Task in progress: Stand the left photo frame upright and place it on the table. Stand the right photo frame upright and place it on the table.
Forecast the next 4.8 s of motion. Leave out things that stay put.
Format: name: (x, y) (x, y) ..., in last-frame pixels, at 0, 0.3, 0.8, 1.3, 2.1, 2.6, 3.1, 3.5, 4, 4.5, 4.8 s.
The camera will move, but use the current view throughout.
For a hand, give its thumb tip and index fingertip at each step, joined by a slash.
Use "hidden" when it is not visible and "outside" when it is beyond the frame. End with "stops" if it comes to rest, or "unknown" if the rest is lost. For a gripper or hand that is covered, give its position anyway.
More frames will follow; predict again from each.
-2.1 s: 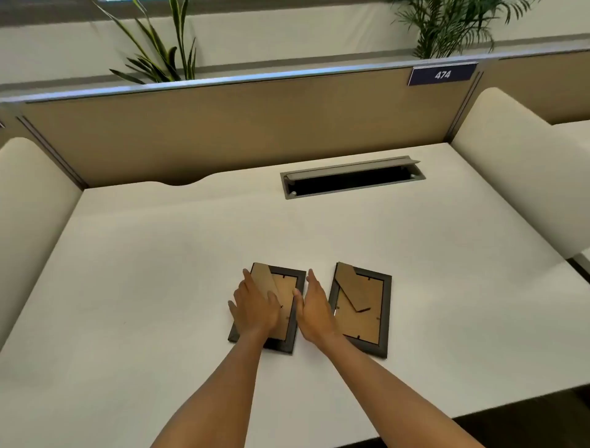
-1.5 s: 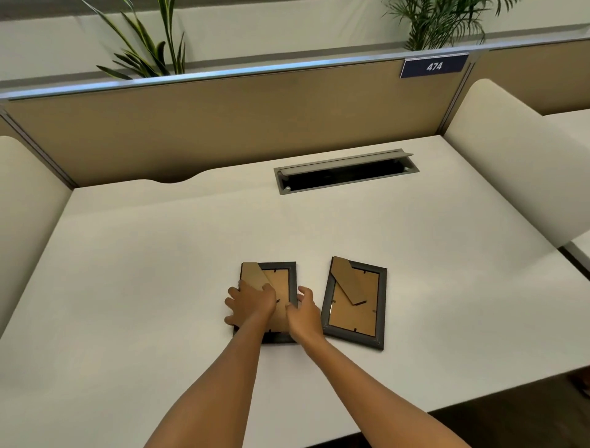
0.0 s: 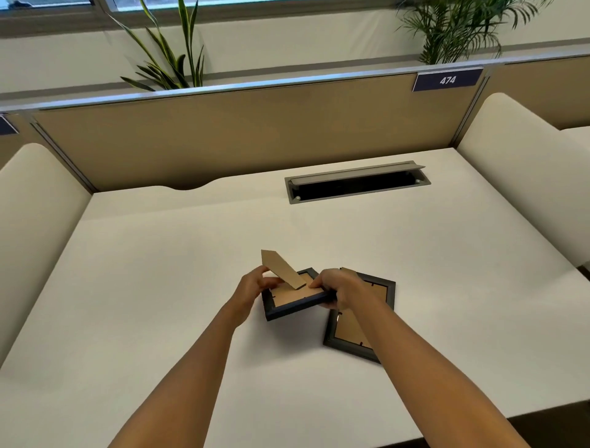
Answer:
black photo frame with birthday cupcake picture: (297, 293) (297, 296) (291, 279) (266, 260) stops
brown photo frame with colorful flower picture: (360, 316) (360, 316) (360, 316) (360, 316) (361, 313) (366, 317) (371, 318) (378, 306) (374, 272) (353, 256) (352, 254)
left hand: (268, 278)/(280, 267) (258, 307)/(273, 273) (261, 299)/(257, 266) (254, 281)/(245, 261) (295, 295)/(282, 285) (350, 351)/(349, 314) (347, 356)/(356, 321) (350, 323)/(356, 305) (352, 270)/(350, 262) (331, 276)/(329, 267) (331, 275)/(326, 265)
right hand: (311, 290)/(315, 288) (310, 291)/(315, 289) (304, 254)/(306, 273) (342, 271)/(338, 275) (348, 296)/(367, 274) (350, 299)/(368, 273) (358, 303)/(374, 273) (392, 278)/(389, 269) (396, 298)/(393, 282) (372, 304)/(380, 276) (370, 305)/(381, 276)

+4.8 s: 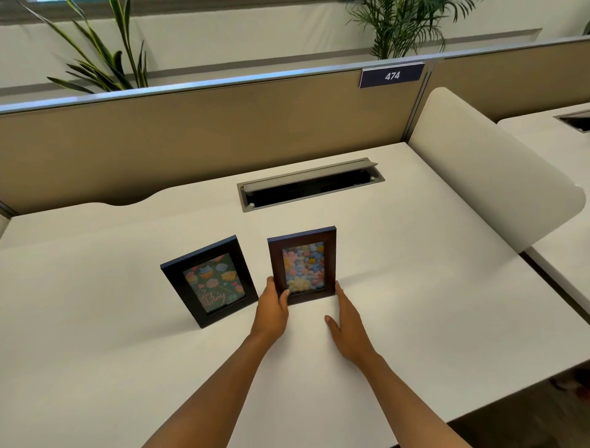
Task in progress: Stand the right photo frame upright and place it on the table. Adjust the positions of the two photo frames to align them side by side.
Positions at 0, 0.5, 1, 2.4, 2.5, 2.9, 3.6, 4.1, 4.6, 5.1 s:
black photo frame with birthday cupcake picture: (212, 282) (212, 282) (212, 282) (208, 280) (206, 278) (194, 266) (164, 236) (143, 219) (128, 213) (129, 214)
left hand: (285, 288)/(281, 277) (284, 294)/(272, 280) (277, 309)/(266, 295) (203, 319)/(183, 307) (199, 317)/(181, 304) (191, 309)/(170, 292) (164, 284)/(143, 265) (150, 265)/(124, 244) (142, 260)/(112, 239) (148, 268)/(121, 250)
right hand: (328, 315)/(338, 284) (325, 311)/(334, 283) (318, 320)/(329, 298) (226, 342)/(249, 287) (224, 339)/(248, 285) (212, 327)/(236, 274) (190, 287)/(206, 245) (166, 267)/(185, 225) (160, 258)/(173, 218) (168, 264)/(176, 234)

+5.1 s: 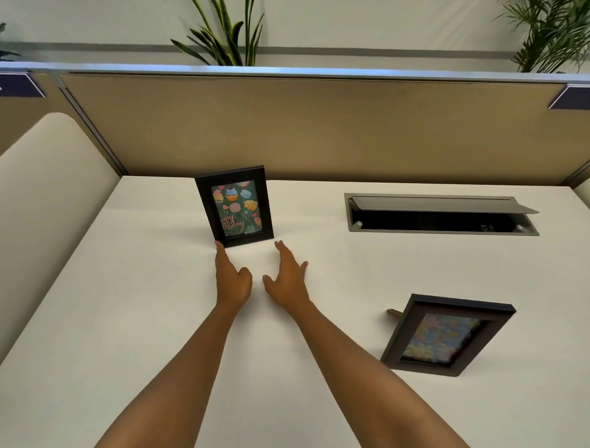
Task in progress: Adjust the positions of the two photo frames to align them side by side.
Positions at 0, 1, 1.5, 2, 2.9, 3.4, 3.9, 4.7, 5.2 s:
brown photo frame with colorful flower picture: (444, 336) (444, 336) (442, 334) (440, 332) (385, 273) (341, 232) (321, 208) (305, 201) (302, 199)
left hand: (242, 272)/(219, 244) (373, 340)/(366, 313) (410, 359)/(397, 327) (406, 364)/(391, 337) (346, 291)/(339, 275) (318, 271)/(306, 245) (306, 256)/(291, 229) (311, 261)/(285, 232) (314, 260)/(286, 232)
right hand: (265, 276)/(279, 242) (476, 365)/(491, 358) (461, 377)/(484, 360) (454, 382)/(472, 361) (387, 312)/(406, 295) (348, 268)/(366, 250) (332, 247)/(349, 226) (321, 243)/(337, 218) (321, 248)/(333, 225)

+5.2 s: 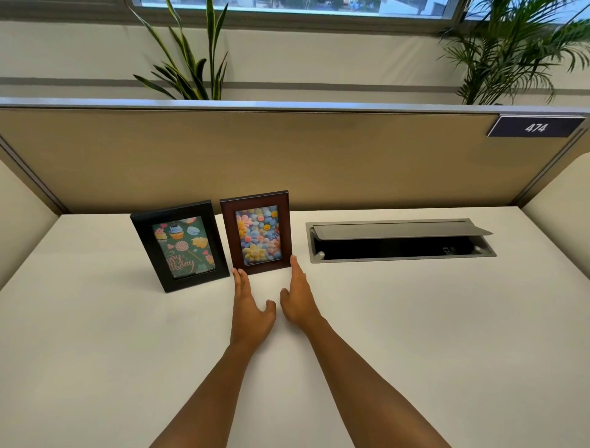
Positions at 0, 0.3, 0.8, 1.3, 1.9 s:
left hand: (272, 298)/(241, 269) (273, 302)/(242, 272) (273, 308)/(244, 278) (295, 312)/(259, 276) (300, 322)/(260, 277)
right hand: (279, 285)/(292, 258) (279, 287)/(291, 262) (276, 290)/(291, 264) (274, 253)/(285, 236) (278, 252)/(281, 240)

